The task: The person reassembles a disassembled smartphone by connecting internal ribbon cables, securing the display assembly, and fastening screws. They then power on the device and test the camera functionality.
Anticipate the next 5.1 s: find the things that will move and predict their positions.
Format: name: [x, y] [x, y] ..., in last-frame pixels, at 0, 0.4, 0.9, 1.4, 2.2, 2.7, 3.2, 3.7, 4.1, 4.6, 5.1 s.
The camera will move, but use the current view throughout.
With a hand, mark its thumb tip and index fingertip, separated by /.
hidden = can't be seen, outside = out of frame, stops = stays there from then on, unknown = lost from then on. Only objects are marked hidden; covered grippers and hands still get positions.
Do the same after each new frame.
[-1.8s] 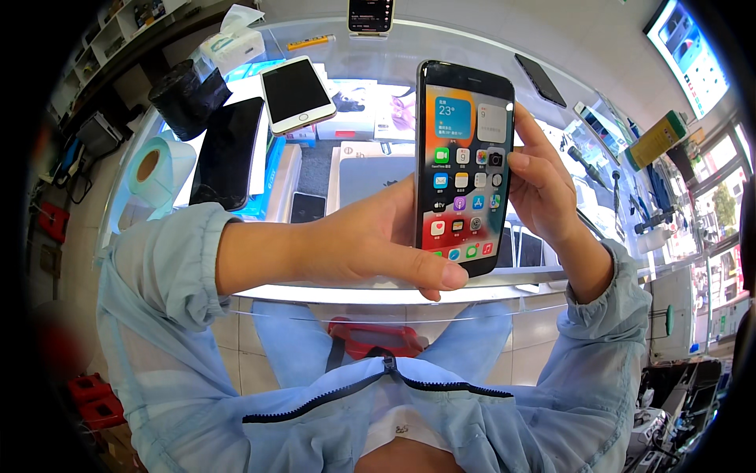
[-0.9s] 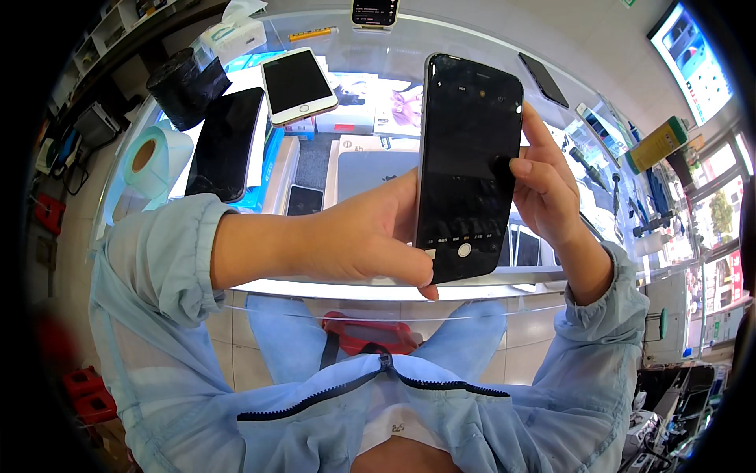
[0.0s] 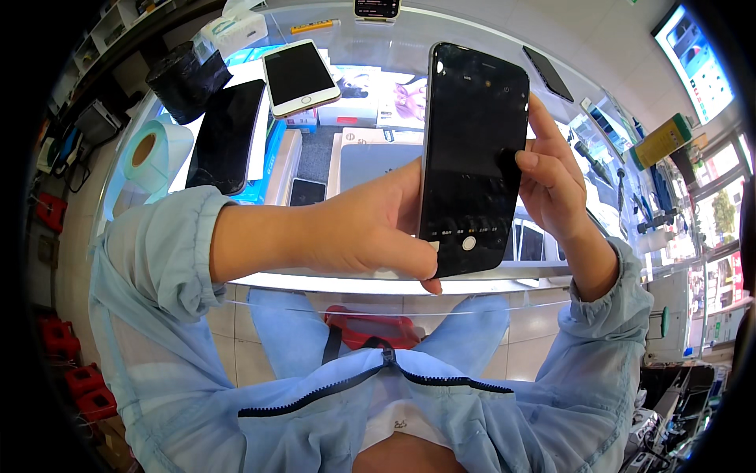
black smartphone: [474, 158] [474, 158] [473, 158] [472, 158] [471, 159] [471, 158] [471, 159] [471, 159] [471, 159] [448, 119] [452, 124]
left hand: [442, 274]/[481, 185] [442, 277]/[479, 192] [441, 274]/[478, 190] [441, 272]/[477, 191] [436, 274]/[477, 188] [438, 271]/[475, 190] [435, 270]/[475, 189] [441, 272]/[478, 183] [441, 271]/[477, 183] [464, 151]/[482, 139] [455, 161]/[479, 136]
right hand: [520, 160]/[497, 86] [519, 158]/[496, 84] [518, 156]/[496, 84] [516, 158]/[495, 86] [516, 158]/[495, 86] [515, 159]/[495, 84] [517, 160]/[495, 85] [516, 158]/[494, 85] [515, 159]/[496, 85] [494, 197]/[469, 96] [492, 207]/[464, 98]

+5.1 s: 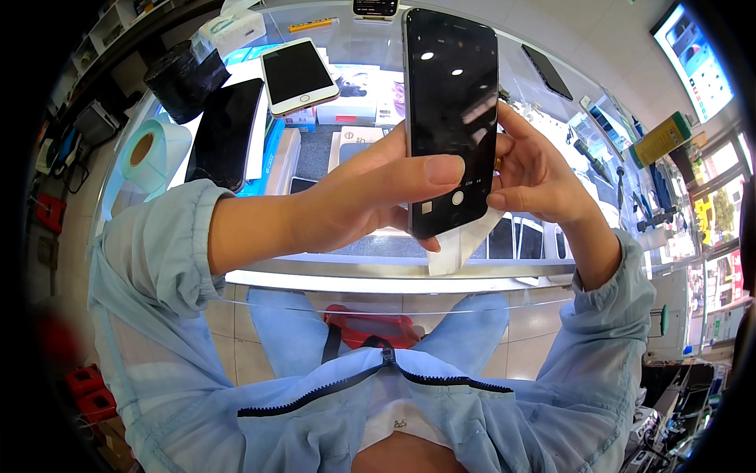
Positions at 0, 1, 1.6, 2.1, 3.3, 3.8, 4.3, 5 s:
left hand: [457, 159]/[479, 134] [473, 173]/[474, 135] [460, 141]/[478, 132] [460, 159]/[468, 126] [457, 155]/[471, 137] [472, 171]/[473, 139] [454, 148]/[475, 135] [454, 150]/[477, 134]
right hand: [492, 206]/[464, 96] [490, 206]/[464, 100] [473, 212]/[487, 74] [465, 208]/[488, 76] [506, 133]/[493, 88] [513, 119]/[487, 98] [491, 207]/[466, 95] [488, 199]/[466, 98]

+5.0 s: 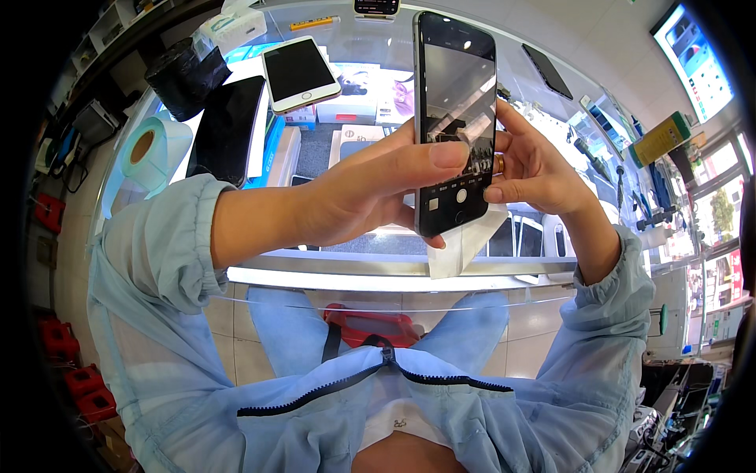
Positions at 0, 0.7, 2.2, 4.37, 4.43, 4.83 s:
left hand: [458, 146]/[477, 131] [454, 157]/[474, 131] [456, 164]/[477, 134] unknown

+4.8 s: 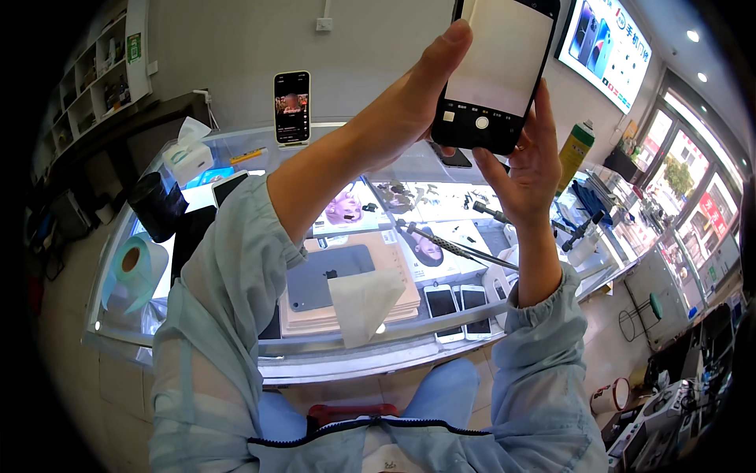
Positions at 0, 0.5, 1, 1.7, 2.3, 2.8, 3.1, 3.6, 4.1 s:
black smartphone: [497, 61] [490, 64] [487, 67] [469, 83] [471, 81] [472, 82] [472, 81] [486, 76] [492, 79]
left hand: [461, 22]/[501, 65] [448, 27]/[482, 63] [452, 36]/[479, 67] [436, 55]/[472, 95] [444, 59]/[467, 95] [445, 59]/[470, 96] [436, 49]/[474, 99] [454, 47]/[484, 88] [477, 68]/[479, 103]
right hand: [474, 146]/[541, 80] [470, 146]/[532, 85] [468, 144]/[527, 88] [450, 153]/[502, 102] [453, 153]/[503, 102] [452, 153]/[504, 103] [452, 154]/[508, 103] [462, 153]/[527, 104] [462, 156]/[528, 106]

